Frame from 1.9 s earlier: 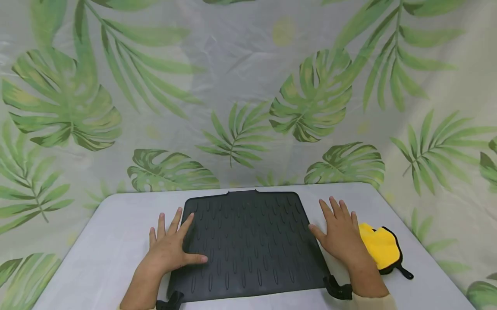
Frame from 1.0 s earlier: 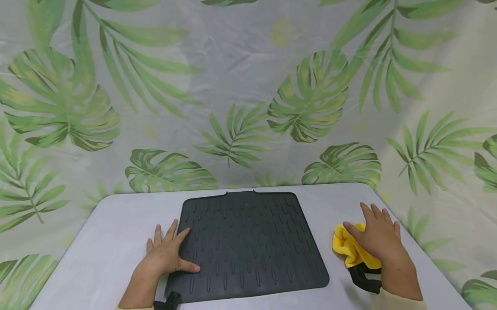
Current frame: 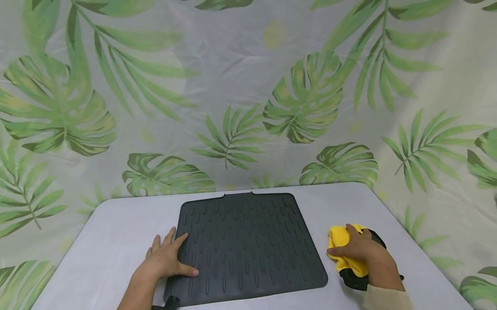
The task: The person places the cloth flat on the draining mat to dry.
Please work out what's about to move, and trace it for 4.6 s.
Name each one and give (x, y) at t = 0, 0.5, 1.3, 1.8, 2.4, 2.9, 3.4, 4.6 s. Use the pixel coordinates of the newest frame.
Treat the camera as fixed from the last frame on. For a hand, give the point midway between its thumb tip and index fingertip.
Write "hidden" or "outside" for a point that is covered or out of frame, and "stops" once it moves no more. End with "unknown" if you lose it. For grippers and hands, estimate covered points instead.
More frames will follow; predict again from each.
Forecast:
yellow cloth with black trim: (351, 248) (347, 248) (359, 219) (355, 214) (337, 213) (326, 214) (315, 214) (294, 217)
right hand: (341, 236) (342, 245) (360, 210) (357, 202) (337, 200) (327, 200) (316, 201) (296, 204)

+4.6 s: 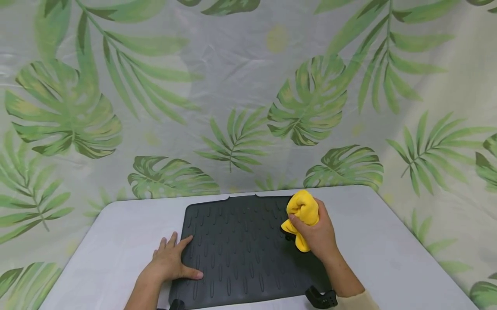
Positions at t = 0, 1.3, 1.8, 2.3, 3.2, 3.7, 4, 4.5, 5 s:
yellow cloth with black trim: (301, 219) (284, 219) (273, 219) (258, 218) (250, 233) (250, 237) (249, 237) (254, 238) (256, 238)
right hand: (301, 206) (283, 209) (273, 208) (258, 208) (248, 227) (248, 233) (249, 231) (259, 216) (279, 209)

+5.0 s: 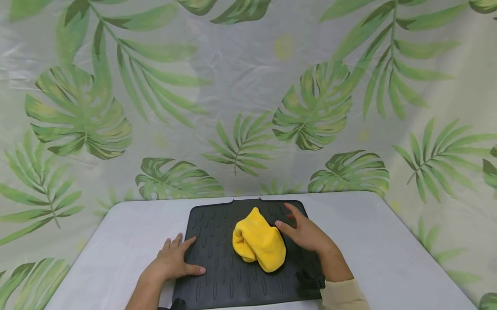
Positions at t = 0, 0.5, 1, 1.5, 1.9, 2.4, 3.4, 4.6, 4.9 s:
left hand: (204, 251) (209, 245) (234, 244) (245, 252) (240, 250) (231, 245) (239, 244) (237, 247) (224, 238)
right hand: (283, 212) (285, 224) (281, 227) (276, 231) (279, 230) (284, 229) (273, 232) (281, 231) (288, 231)

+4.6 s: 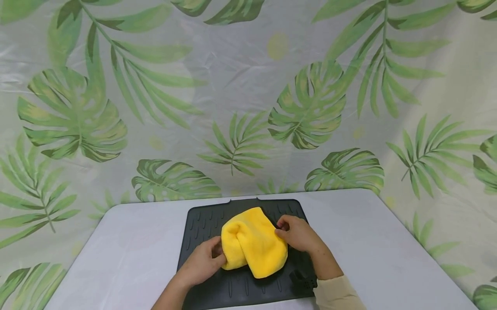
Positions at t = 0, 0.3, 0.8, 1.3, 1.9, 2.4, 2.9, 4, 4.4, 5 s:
yellow cloth with black trim: (254, 242) (252, 240) (250, 242) (249, 243) (252, 242) (250, 247) (250, 247) (244, 254) (242, 257) (242, 258)
left hand: (235, 247) (222, 238) (215, 238) (213, 238) (216, 227) (208, 229) (212, 229) (205, 237) (204, 232) (203, 229)
right hand: (279, 230) (286, 230) (285, 230) (275, 226) (282, 225) (290, 227) (285, 222) (291, 236) (280, 224) (279, 221)

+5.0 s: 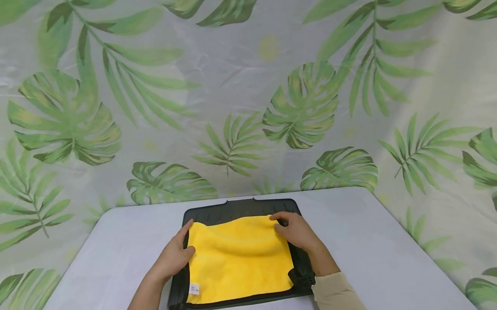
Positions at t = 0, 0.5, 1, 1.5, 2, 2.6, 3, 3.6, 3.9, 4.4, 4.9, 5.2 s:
left hand: (199, 230) (201, 228) (202, 235) (203, 250) (204, 232) (208, 230) (205, 252) (207, 231) (208, 229) (205, 230) (204, 255) (204, 234)
right hand: (275, 220) (278, 218) (282, 221) (285, 231) (282, 223) (282, 218) (283, 237) (282, 222) (280, 222) (281, 221) (286, 245) (282, 228)

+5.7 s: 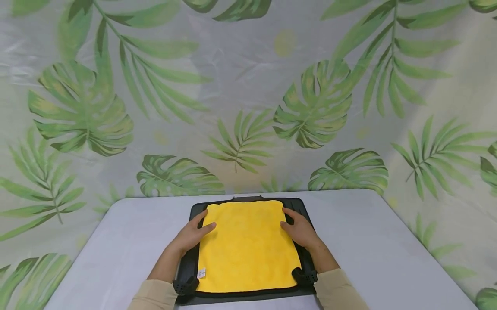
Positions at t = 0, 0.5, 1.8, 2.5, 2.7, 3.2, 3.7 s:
left hand: (215, 216) (212, 222) (210, 260) (216, 259) (218, 260) (216, 262) (211, 262)
right hand: (284, 214) (286, 217) (293, 255) (290, 258) (288, 259) (289, 259) (294, 259)

